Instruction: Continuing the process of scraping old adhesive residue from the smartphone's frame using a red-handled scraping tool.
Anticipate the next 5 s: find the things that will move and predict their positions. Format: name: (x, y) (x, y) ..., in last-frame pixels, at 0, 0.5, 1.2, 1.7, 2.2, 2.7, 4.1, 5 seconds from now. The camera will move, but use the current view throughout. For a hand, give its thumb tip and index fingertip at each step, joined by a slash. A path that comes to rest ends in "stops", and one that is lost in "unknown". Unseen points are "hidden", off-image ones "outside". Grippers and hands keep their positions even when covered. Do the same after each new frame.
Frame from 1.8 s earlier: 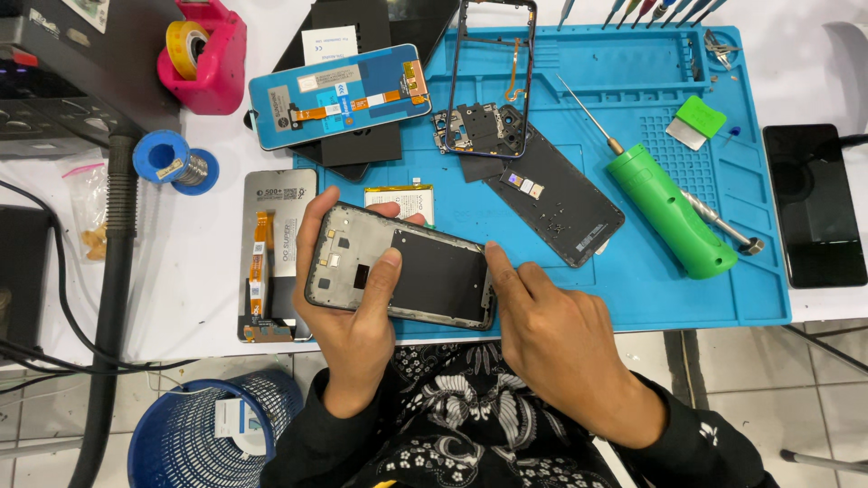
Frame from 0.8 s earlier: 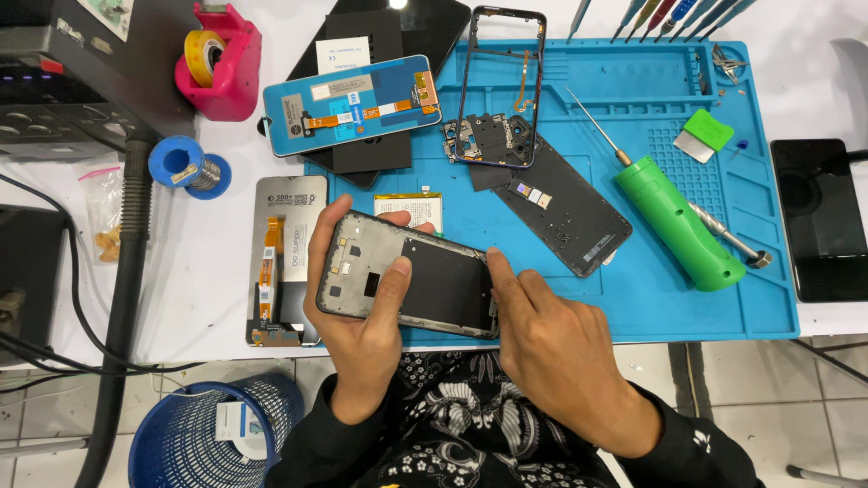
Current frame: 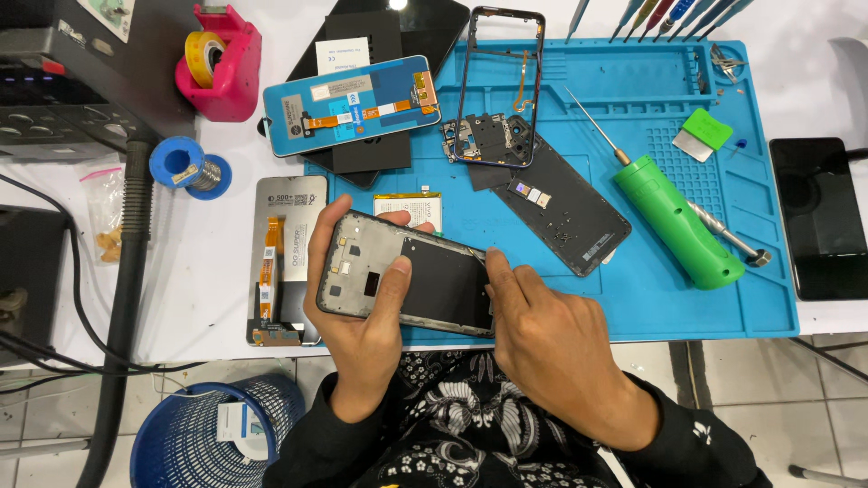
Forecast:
gray and black smartphone midframe: (410, 275) (410, 274) (410, 275) (410, 276) (408, 278) (410, 277) (457, 303) (432, 266)
red-handled scraping tool: (483, 259) (484, 265) (479, 260) (477, 267) (477, 267) (468, 264) (606, 296) (564, 253)
left hand: (402, 256)/(351, 200) (403, 257)/(349, 200) (401, 257)/(350, 201) (403, 258)/(351, 202) (401, 259)/(349, 202) (403, 261)/(349, 204) (439, 278)/(402, 189) (425, 249)/(383, 181)
right hand: (497, 294)/(491, 251) (494, 293)/(492, 251) (492, 291)/(489, 250) (483, 281)/(489, 250) (482, 287)/(486, 251) (468, 277)/(485, 264) (537, 280)/(616, 319) (557, 265)/(536, 214)

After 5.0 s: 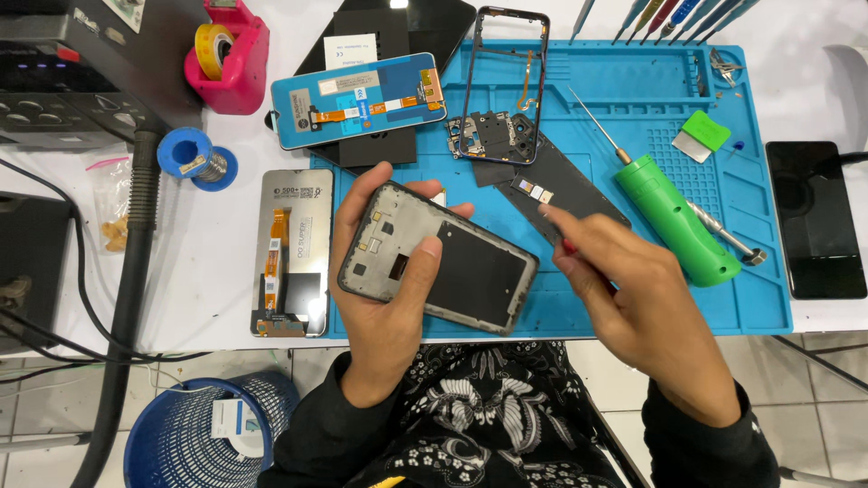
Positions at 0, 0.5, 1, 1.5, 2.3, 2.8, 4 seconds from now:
right hand: (559, 259)/(538, 210) (533, 284)/(505, 233) (529, 274)/(485, 226) (518, 272)/(485, 227) (518, 269)/(482, 229) (506, 265)/(486, 233) (499, 266)/(493, 243)

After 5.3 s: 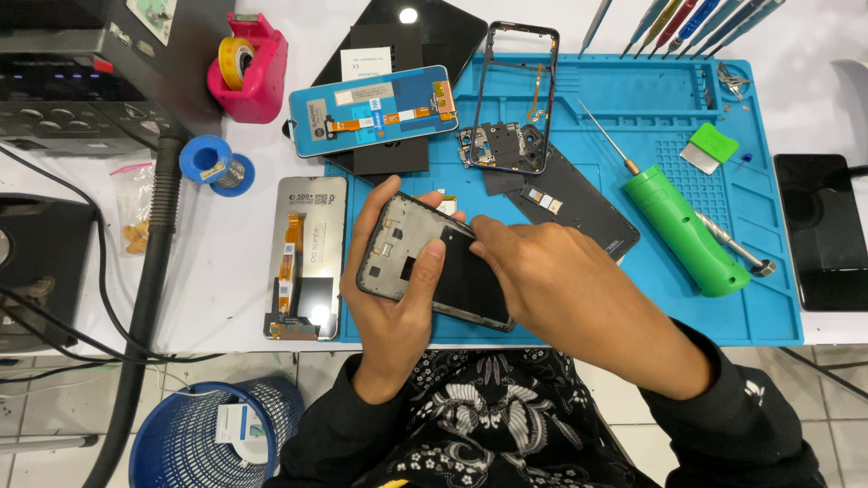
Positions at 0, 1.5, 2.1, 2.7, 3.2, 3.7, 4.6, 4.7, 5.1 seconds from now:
gray and black smartphone midframe: (442, 262) (442, 265) (440, 263) (477, 283) (506, 304) (503, 307) (469, 285) (466, 284) (457, 281)
red-handled scraping tool: (469, 233) (460, 231) (545, 259) (652, 294) (639, 298) (626, 302) hidden hidden hidden
left hand: (437, 242)/(397, 185) (439, 249)/(399, 188) (430, 241)/(389, 181) (459, 245)/(426, 159) (507, 269)/(484, 192) (504, 272)/(481, 195) (455, 290)/(409, 221) (438, 288)/(405, 219) (426, 286)/(401, 217)
right hand: (480, 258)/(494, 254) (467, 255)/(479, 244) (548, 253)/(523, 232) (586, 283)/(568, 254) (551, 266)/(613, 312) (564, 290)/(551, 285) (549, 305)/(530, 256) stops

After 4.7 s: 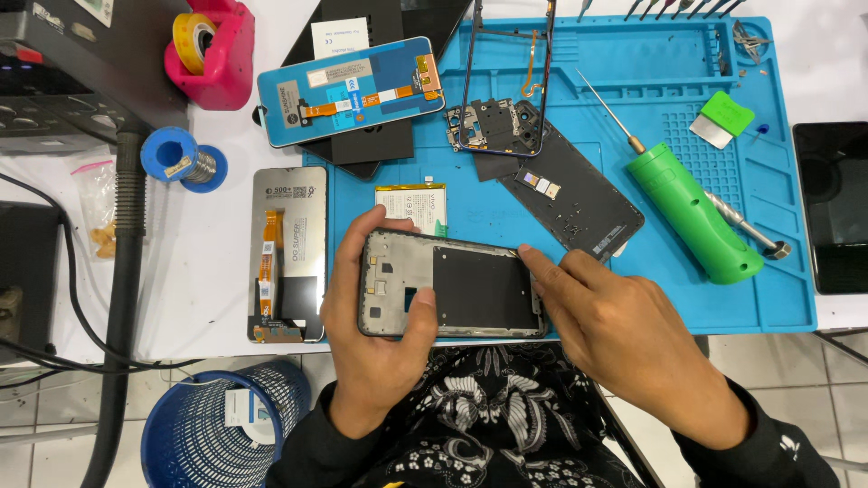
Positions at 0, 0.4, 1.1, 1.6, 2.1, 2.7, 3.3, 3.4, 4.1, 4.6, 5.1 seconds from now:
gray and black smartphone midframe: (453, 285) (445, 281) (445, 282) (445, 282) (444, 283) (446, 289) (441, 294) (440, 295) (443, 298) (443, 299) (464, 319)
red-handled scraping tool: hidden hidden hidden (475, 253) (472, 255) (454, 255) (457, 256) (449, 263) (431, 265) (438, 258) (571, 281)
left hand: (423, 290)/(384, 216) (410, 286)/(380, 213) (410, 290)/(380, 216) (410, 290)/(378, 219) (409, 292)/(377, 219) (413, 300)/(380, 229) (417, 307)/(377, 233) (416, 304)/(378, 234) (414, 306)/(373, 231) (414, 304)/(369, 225) (404, 299)/(422, 218)
right hand: (545, 296)/(524, 247) (540, 296)/(520, 248) (522, 289)/(506, 238) (489, 277)/(476, 233) (469, 268)/(472, 244) (463, 277)/(459, 230) (472, 281)/(461, 233) (453, 282)/(448, 233) (434, 281)/(432, 237) (442, 278)/(433, 238) (527, 282)/(547, 302)

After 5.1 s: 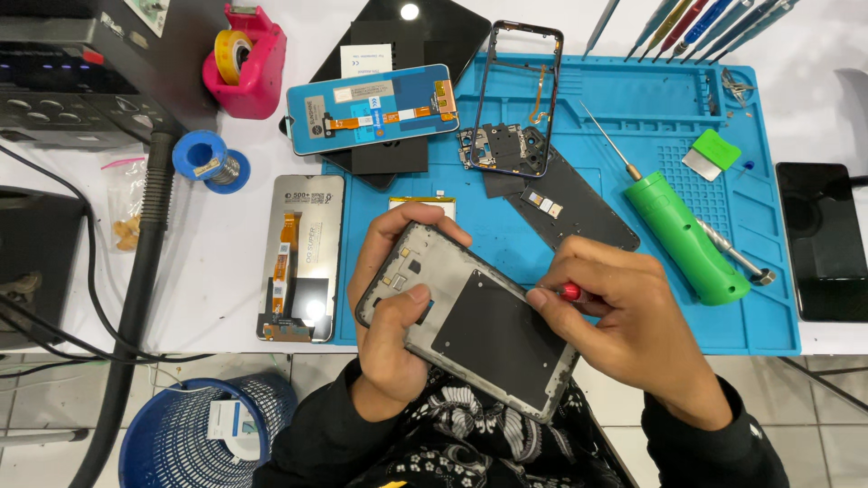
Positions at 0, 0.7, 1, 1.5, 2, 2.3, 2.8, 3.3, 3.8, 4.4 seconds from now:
gray and black smartphone midframe: (472, 320) (490, 329) (502, 344) (496, 334) (500, 348) (514, 354) (501, 352) (503, 364) (499, 348) (483, 350)
red-handled scraping tool: (571, 291) (582, 296) (569, 298) (565, 293) (591, 291) (563, 286) (579, 292) (603, 275) (523, 300) (577, 271)
left hand: (421, 294)/(439, 223) (455, 293)/(481, 221) (473, 311)/(503, 238) (468, 303)/(504, 231) (471, 309)/(513, 236) (484, 319)/(522, 246) (476, 315)/(517, 243) (475, 305)/(497, 211) (482, 314)/(492, 203) (459, 293)/(464, 187)
right hand: (529, 290)/(547, 310) (524, 296)/(532, 311) (517, 271)/(572, 313) (514, 271)/(522, 298) (529, 272)/(531, 303) (515, 258)/(567, 300) (516, 273)/(524, 302) (549, 246)/(527, 259) (524, 258)/(524, 266) (527, 267)/(534, 231)

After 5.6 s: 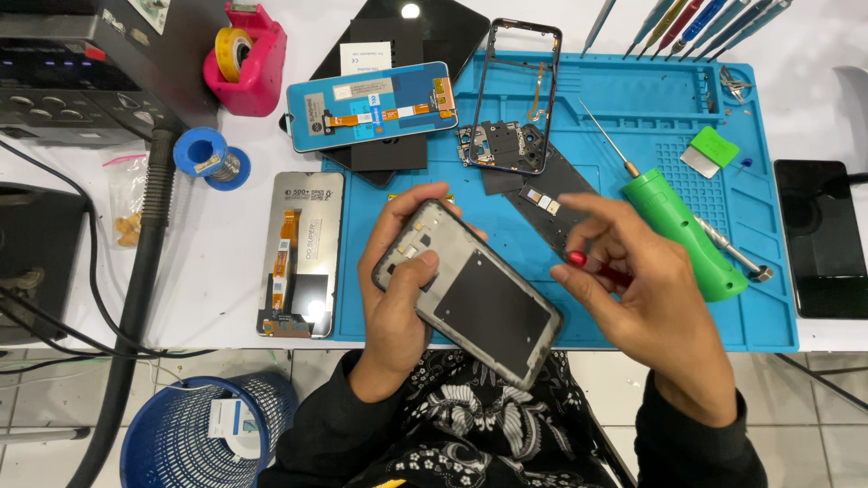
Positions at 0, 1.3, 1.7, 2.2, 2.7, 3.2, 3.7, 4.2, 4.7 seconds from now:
gray and black smartphone midframe: (468, 294) (472, 267) (468, 269) (466, 271) (465, 272) stops
left hand: (433, 254)/(443, 191) (437, 244)/(417, 189) (436, 249)/(419, 194) (434, 250)/(419, 195) (435, 256)/(416, 204) stops
right hand: (554, 273)/(561, 206) (592, 306)/(546, 249) (571, 298)/(519, 240) (540, 281)/(514, 248) (547, 288)/(501, 240) (565, 291)/(511, 234) (538, 286)/(480, 228) (554, 295)/(494, 236) (523, 278)/(481, 230)

